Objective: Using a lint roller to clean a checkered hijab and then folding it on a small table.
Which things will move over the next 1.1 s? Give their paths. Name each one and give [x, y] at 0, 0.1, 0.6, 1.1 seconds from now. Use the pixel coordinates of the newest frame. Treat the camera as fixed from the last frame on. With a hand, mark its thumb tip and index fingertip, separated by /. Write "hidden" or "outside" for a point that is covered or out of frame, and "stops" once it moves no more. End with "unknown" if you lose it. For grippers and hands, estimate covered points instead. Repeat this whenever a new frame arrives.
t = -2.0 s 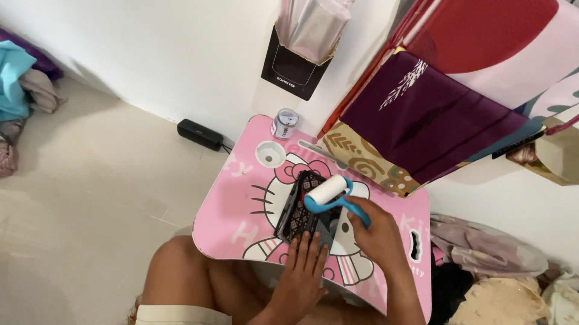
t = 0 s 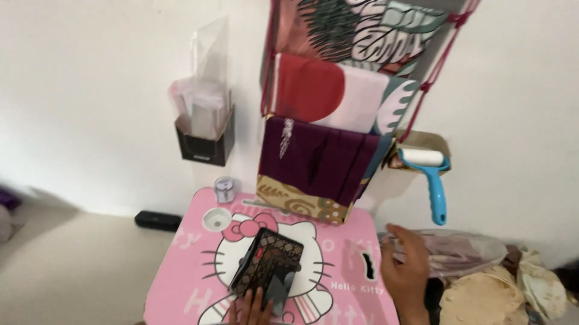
dark checkered hijab: [269, 267] [268, 263] [266, 266] [278, 275]
left hand: [275, 318]/[271, 298] outside/[271, 293] [253, 313]/[254, 290] [252, 282]/[254, 269]
right hand: [389, 239]/[390, 228] [331, 255]/[327, 241] [294, 281]/[295, 266] [348, 312]/[347, 308]

